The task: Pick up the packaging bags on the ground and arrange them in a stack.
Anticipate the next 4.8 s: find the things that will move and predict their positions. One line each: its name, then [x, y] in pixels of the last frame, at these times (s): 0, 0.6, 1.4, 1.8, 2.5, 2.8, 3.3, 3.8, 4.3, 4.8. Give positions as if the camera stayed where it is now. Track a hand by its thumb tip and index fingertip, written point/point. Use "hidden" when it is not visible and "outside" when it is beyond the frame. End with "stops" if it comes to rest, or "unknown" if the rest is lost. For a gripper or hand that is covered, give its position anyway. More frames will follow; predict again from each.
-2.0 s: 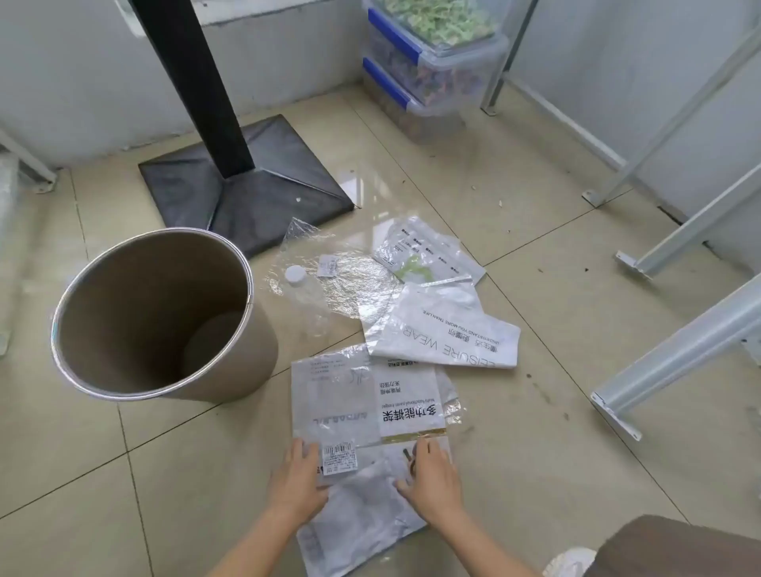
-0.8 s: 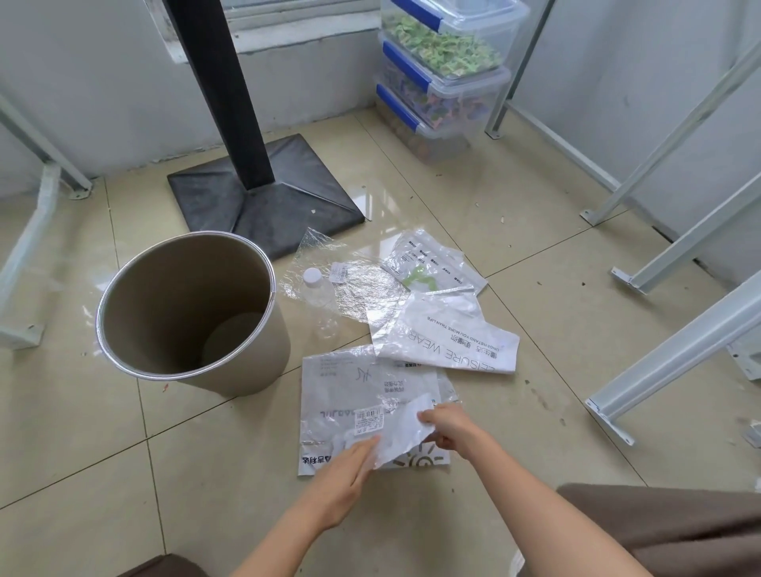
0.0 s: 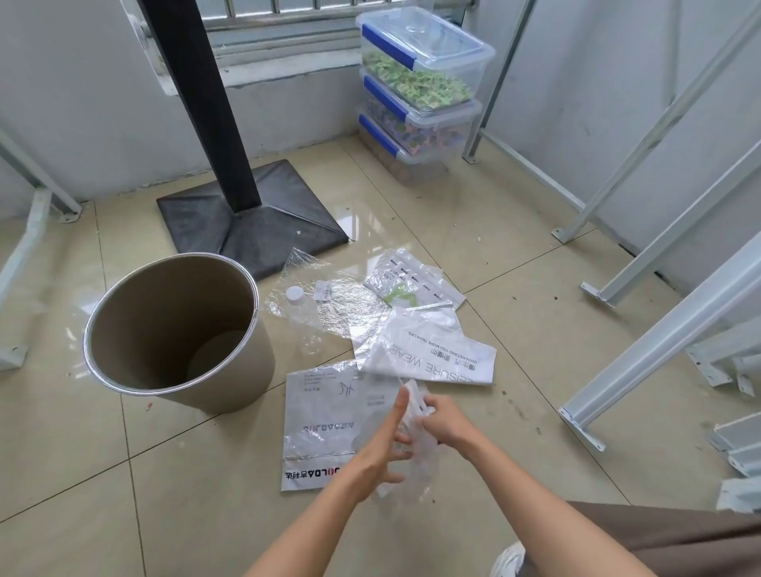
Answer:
clear bag with barcode sticker: [407, 450] [378, 432] [308, 414] [291, 394] [272, 388] [281, 380] [372, 493] hidden hidden hidden
white pouch with orange picture: [410, 422] [395, 418] [411, 359] [330, 410] [301, 422] [319, 428] [348, 415] hidden hidden hidden
white Leisure Wear bag: [426, 350] [426, 350] [426, 350] [426, 350] [426, 350] [426, 350] [410, 323] [368, 389] [312, 448] [311, 453]
large printed bag with sun logo: [342, 422] [342, 422] [342, 422] [342, 422] [342, 422] [342, 422] [342, 422] [342, 422] [342, 422] [349, 401]
left hand: [406, 389]/[421, 419] [370, 408]/[383, 414] [291, 425]/[291, 386] [303, 387]/[333, 396] [294, 403]/[297, 402] [310, 409]/[313, 409] [337, 400]/[341, 398] [333, 374]/[358, 390] [286, 442]/[290, 440] [285, 454]/[285, 451]
right hand: [421, 420]/[410, 418] [400, 421]/[412, 422] [432, 391]/[427, 380] [351, 456]/[325, 443] [421, 419]/[416, 387] [432, 410]/[442, 387] [460, 362]/[455, 351] [352, 432]/[345, 426] [400, 407]/[405, 398] [394, 390]/[421, 384]

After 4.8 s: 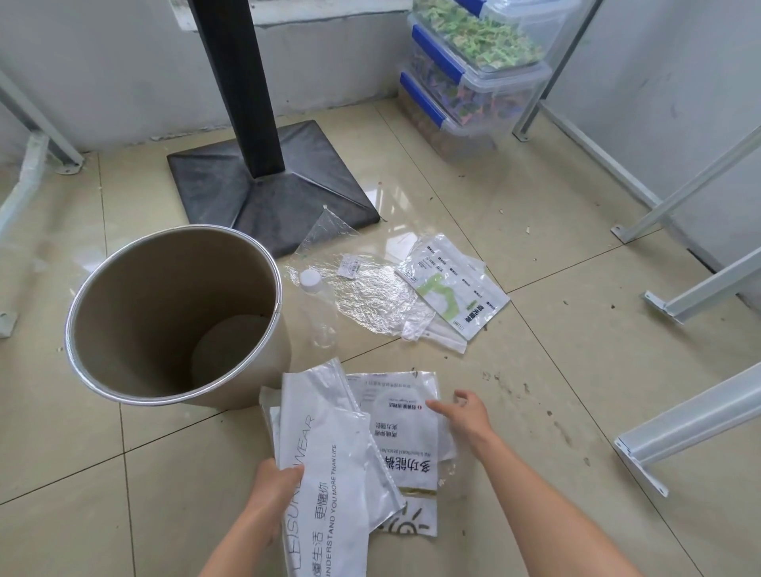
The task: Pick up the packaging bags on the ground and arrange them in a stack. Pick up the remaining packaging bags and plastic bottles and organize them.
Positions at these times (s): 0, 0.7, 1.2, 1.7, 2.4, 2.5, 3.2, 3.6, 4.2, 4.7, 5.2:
white Leisure Wear bag: [329, 470] [357, 473] hidden hidden hidden hidden hidden hidden hidden hidden hidden
large printed bag with sun logo: [395, 443] [434, 443] [421, 421] [403, 449] [378, 432] [378, 430] [380, 433] [382, 427] [406, 415] [423, 380] [408, 221]
crinkled clear bag with small label: [364, 285] [364, 285] [364, 285] [364, 285] [364, 285] [364, 285] [383, 293] [446, 359] [436, 410] [440, 364] [420, 219]
white pouch with green graphic: [452, 287] [452, 287] [452, 287] [452, 287] [452, 287] [452, 287] [452, 287] [452, 287] [452, 287] [452, 287] [487, 295]
left hand: [300, 472]/[300, 469] [330, 471]/[333, 464] [383, 415]/[403, 410] [382, 434]/[364, 436] [349, 455]/[343, 452] [346, 457]/[340, 452] [343, 461]/[339, 457] [355, 434]/[351, 436] [385, 417]/[372, 422] [396, 340]/[404, 339] [387, 202]/[390, 197]
right hand: [426, 402]/[455, 395] [478, 405]/[499, 395] [442, 466]/[433, 453] [383, 556]/[386, 538] [409, 352]/[402, 305] [407, 342]/[395, 296] [432, 318]/[427, 323] [421, 417]/[422, 419] [365, 467]/[343, 450] [484, 354]/[482, 352] [479, 335]/[489, 314]

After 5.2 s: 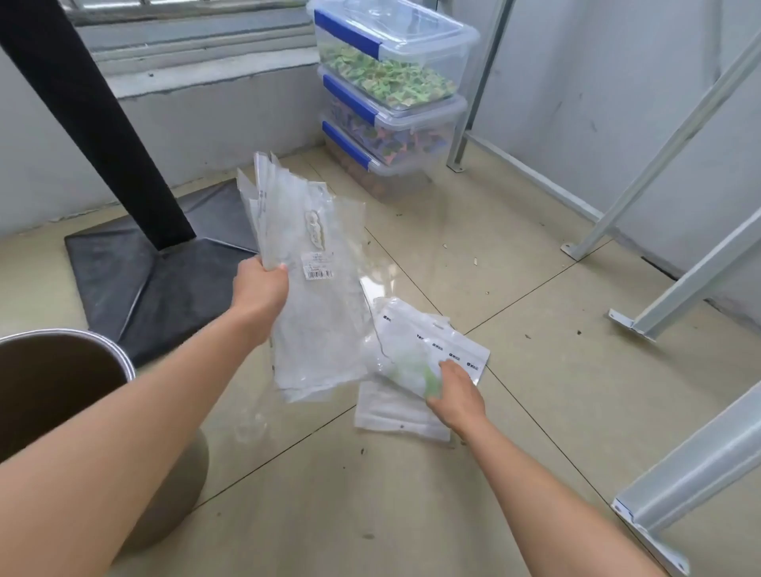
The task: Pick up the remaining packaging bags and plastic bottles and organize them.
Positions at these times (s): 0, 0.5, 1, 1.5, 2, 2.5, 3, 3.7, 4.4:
large printed bag with sun logo: [309, 285] [289, 272] [292, 305] [290, 350] [276, 344] [267, 312] [263, 248] hidden hidden
crinkled clear bag with small label: [327, 280] [304, 269] [310, 299] [303, 335] [290, 331] [285, 305] hidden hidden hidden
white pouch with green graphic: [429, 351] [429, 343] [403, 299] [401, 295] [439, 297] [480, 195] [313, 298] [315, 350] [331, 360]
small translucent plastic bag: [407, 339] [403, 331] [404, 287] [452, 323] [439, 351] [442, 357] [490, 400] [490, 400] [465, 333]
left hand: [285, 265]/[292, 258] [265, 257]/[269, 250] [269, 291]/[278, 282] [259, 327]/[267, 311] [246, 325]/[254, 307] [237, 297]/[246, 280] [283, 266]/[310, 282] [287, 325]/[297, 323] [305, 341]/[312, 338]
right hand: [434, 394]/[443, 367] [462, 402]/[446, 382] [465, 333]/[447, 315] [471, 377]/[458, 386] [499, 342]/[480, 301] [521, 241]/[510, 201] [296, 358]/[285, 315] [471, 418]/[473, 374] [483, 374]/[465, 376]

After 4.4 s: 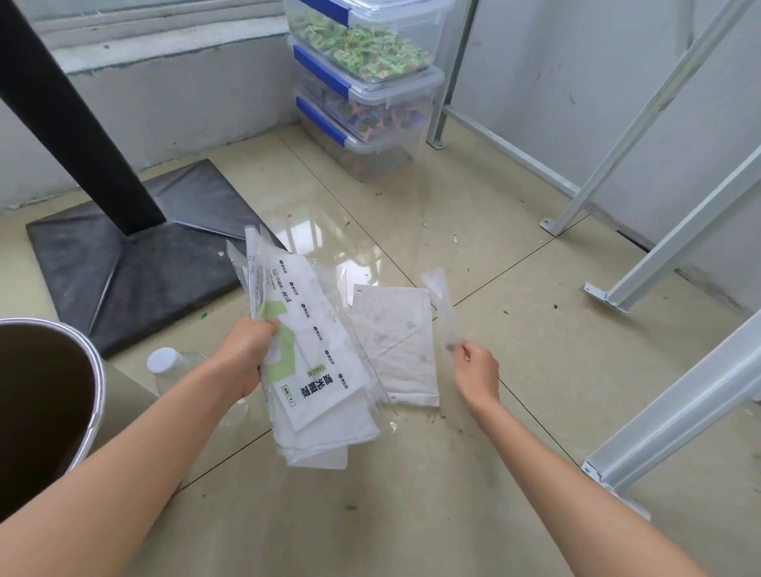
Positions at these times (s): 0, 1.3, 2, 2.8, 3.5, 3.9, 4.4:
white pouch with green graphic: [306, 341] [277, 367] [294, 397] hidden hidden hidden hidden
small translucent plastic bag: [441, 309] [294, 360] [314, 400] hidden hidden hidden hidden
plain white flat bag: [394, 345] [394, 345] [392, 299] [310, 474] [247, 518] [269, 518] [304, 409]
clear plastic bottle with white cap: [196, 385] [196, 385] [196, 385] [196, 385] [183, 398] [233, 348] [410, 298]
left hand: [279, 323]/[286, 320] [246, 347]/[263, 335] [272, 373]/[283, 355] [281, 474]/[297, 459] [251, 533]/[257, 527] [251, 509]/[264, 494] [270, 388]/[281, 378]
right hand: [461, 349]/[444, 353] [391, 407]/[389, 366] [384, 351]/[372, 328] [283, 455]/[286, 478] [141, 394]/[158, 368] [203, 332]/[214, 311] [354, 174]/[380, 197]

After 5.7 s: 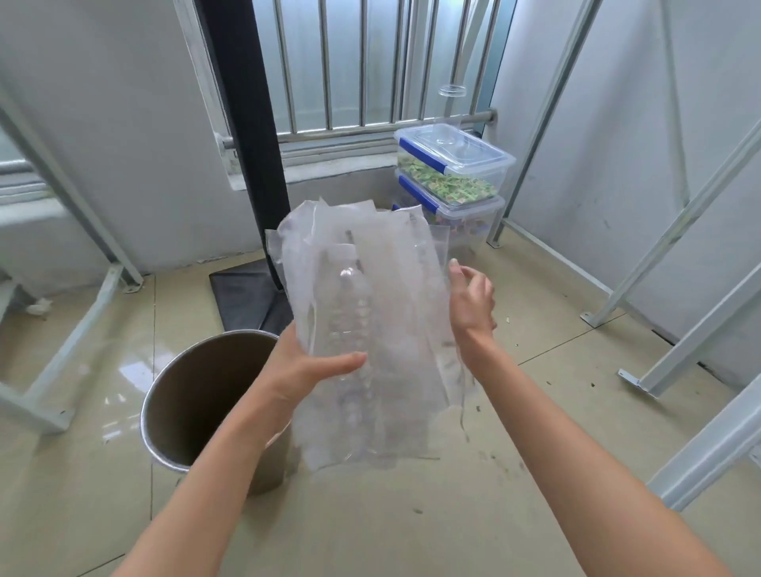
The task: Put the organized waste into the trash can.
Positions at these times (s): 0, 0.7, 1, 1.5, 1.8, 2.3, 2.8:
plain white flat bag: [369, 333] [196, 281] [190, 338] [227, 366] [236, 381] [228, 381] [211, 388]
clear plastic bottle with white cap: [348, 339] [187, 288] [193, 349] [211, 375] [220, 389] [234, 408] [218, 419]
left hand: [366, 367]/[357, 320] [217, 314]/[174, 266] [221, 362]/[178, 329] [235, 388]/[219, 382] [242, 416]/[226, 425] [243, 436]/[216, 436] [196, 430]/[185, 425]
right hand: [449, 258]/[446, 268] [212, 303]/[216, 283] [218, 355]/[210, 346] [248, 406]/[256, 397] [253, 431]/[264, 415] [244, 409]/[266, 400] [252, 396]/[258, 391]

